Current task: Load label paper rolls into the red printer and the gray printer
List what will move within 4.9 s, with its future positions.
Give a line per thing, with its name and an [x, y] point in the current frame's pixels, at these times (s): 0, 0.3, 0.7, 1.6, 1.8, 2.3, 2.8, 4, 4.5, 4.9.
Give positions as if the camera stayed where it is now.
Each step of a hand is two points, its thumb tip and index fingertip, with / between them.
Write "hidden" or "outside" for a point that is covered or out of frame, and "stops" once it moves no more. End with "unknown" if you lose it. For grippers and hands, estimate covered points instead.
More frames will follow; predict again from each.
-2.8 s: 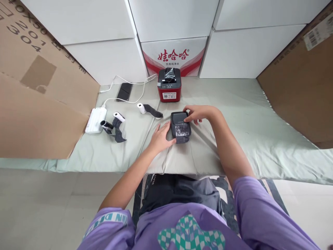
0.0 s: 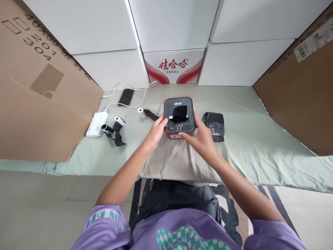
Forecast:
red printer with dark lid: [179, 117] [178, 127] [178, 128] [178, 127] [178, 128] [179, 128] [179, 126] [182, 126] [179, 128] [179, 126]
white label roll with dark tail: [142, 113] [142, 113] [142, 113] [142, 113] [142, 113] [142, 113] [142, 113] [171, 116] [180, 124] [179, 127]
black label roll: [180, 113] [180, 113] [180, 113] [178, 122] [180, 121] [171, 112] [125, 114] stops
left hand: [168, 118]/[172, 112] [165, 131]/[169, 120] [165, 133]/[165, 118] [169, 122]/[171, 123] [168, 125]/[170, 125] [167, 120]/[165, 114] [123, 115]/[127, 110] [172, 119]/[176, 110] [178, 125]/[181, 126] [167, 104]/[169, 98]
right hand: [180, 131]/[190, 109] [178, 143]/[189, 122] [192, 129]/[193, 119] [194, 124]/[190, 123] [194, 124]/[191, 123] [195, 125]/[191, 123] [195, 124]/[190, 123] [195, 124]/[190, 123] [195, 124]/[190, 123] [199, 102]/[194, 95]

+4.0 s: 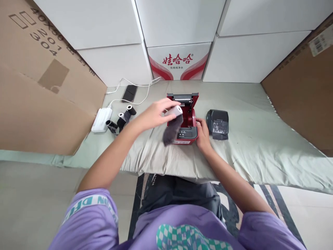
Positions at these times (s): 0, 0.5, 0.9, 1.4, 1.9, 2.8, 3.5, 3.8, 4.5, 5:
small gray printer: [217, 124] [217, 124] [217, 124] [217, 124] [217, 124] [217, 124] [217, 124] [217, 125] [173, 136] [174, 136]
red printer with dark lid: [185, 124] [182, 126] [182, 123] [181, 124] [182, 124] [169, 106] [162, 99] stops
white label roll with dark tail: [175, 112] [183, 121] [160, 95] stops
left hand: [176, 116]/[180, 107] [182, 122]/[184, 124] [171, 100]/[172, 95] [169, 121]/[169, 112] [167, 125]/[168, 117] [157, 113]/[162, 105] [151, 102]/[148, 95] [202, 126]/[201, 114] [166, 138]/[166, 127] [168, 142]/[165, 128]
right hand: [198, 121]/[194, 121] [198, 122]/[194, 120] [203, 99]/[199, 92] [193, 121]/[195, 110] [188, 134]/[192, 117] [170, 122]/[176, 104] [173, 106]/[177, 93] [232, 116]/[227, 116] [181, 130]/[178, 125] [184, 131]/[181, 124]

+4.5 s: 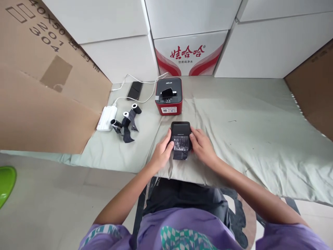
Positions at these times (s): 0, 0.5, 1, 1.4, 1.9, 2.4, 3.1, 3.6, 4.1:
black label roll: [136, 108] [136, 108] [136, 108] [136, 108] [136, 108] [136, 108] [136, 108] [135, 109] [135, 89]
black label roll with streaked tail: [181, 147] [181, 147] [181, 147] [181, 147] [181, 147] [181, 136] [168, 111] [140, 120] [140, 120]
left hand: [173, 140]/[173, 128] [175, 144]/[171, 129] [173, 142]/[174, 131] [174, 142]/[173, 130] [174, 142]/[174, 131] [174, 142]/[174, 131] [169, 139]/[174, 131] [171, 139]/[176, 134] [172, 140]/[175, 132]
right hand: [190, 133]/[185, 126] [192, 133]/[189, 125] [192, 132]/[188, 128] [192, 123]/[191, 126] [185, 121]/[183, 121] [185, 130]/[184, 127] [173, 105]/[170, 97] [141, 112]/[141, 107] [130, 90]/[133, 84]

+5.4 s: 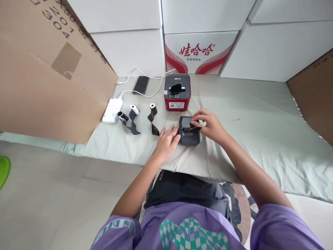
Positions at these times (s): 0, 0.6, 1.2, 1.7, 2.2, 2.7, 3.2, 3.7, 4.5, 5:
small gray printer: [189, 131] [189, 131] [188, 131] [211, 128] [235, 125] stops
red printer with dark lid: [177, 92] [177, 92] [177, 92] [177, 92] [176, 93] [180, 94] [190, 127] stops
white label roll with dark tail: [176, 88] [176, 88] [176, 88] [176, 88] [176, 88] [176, 88] [176, 88] [176, 88] [189, 122] [155, 114]
black label roll: [191, 127] [248, 115] stops
left hand: [179, 134]/[180, 126] [180, 136]/[183, 127] [172, 136]/[179, 128] [167, 122]/[168, 111] [165, 84]/[167, 85] [168, 88]/[172, 90] [175, 132]/[180, 116] [176, 132]/[175, 115] [187, 124]/[190, 124] [157, 118]/[157, 112]
right hand: [192, 121]/[190, 121] [191, 126]/[188, 113] [178, 138]/[198, 122] unknown

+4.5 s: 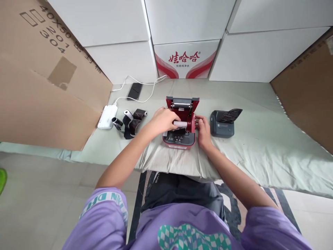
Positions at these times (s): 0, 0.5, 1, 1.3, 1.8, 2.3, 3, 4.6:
white label roll with dark tail: [180, 124] [147, 118] [152, 124] stops
black label roll with streaked tail: [140, 114] [141, 113] [141, 112] [139, 111] [166, 111] [179, 125] [176, 87] [176, 87]
left hand: [177, 126]/[180, 126] [149, 122]/[150, 115] [143, 116]/[144, 111] [143, 115]/[143, 113] [160, 116]/[159, 107] [175, 125]/[180, 121] [172, 110]/[177, 98] [171, 124]/[170, 113]
right hand: [200, 118]/[195, 118] [200, 118]/[195, 117] [199, 118]/[195, 118] [199, 118]/[195, 118] [199, 118]/[195, 118] [199, 118]/[195, 118] [199, 119]/[195, 111] [181, 146]/[192, 116]

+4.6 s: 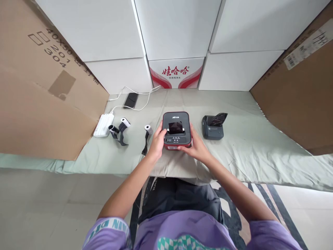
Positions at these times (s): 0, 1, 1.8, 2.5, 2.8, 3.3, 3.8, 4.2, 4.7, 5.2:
small gray printer: [213, 128] [213, 128] [208, 126] [173, 133] [172, 135] stops
red printer with dark lid: [177, 130] [170, 101] stops
black label roll: [217, 119] [217, 119] [217, 119] [217, 119] [217, 119] [217, 119] [217, 119] [217, 119] [217, 119] [177, 127]
left hand: [166, 128]/[165, 119] [160, 96]/[159, 91] [134, 138]/[131, 128] [137, 139]/[136, 130] [153, 149]/[155, 137] [168, 141]/[165, 130] [168, 139]/[166, 131] [165, 130]/[167, 122] [167, 124]/[170, 126] [168, 126]/[171, 126]
right hand: [177, 148]/[185, 120] [171, 113]/[178, 97] [201, 133]/[215, 125] [165, 140]/[182, 131] [167, 141]/[184, 127] [171, 148]/[182, 126] stops

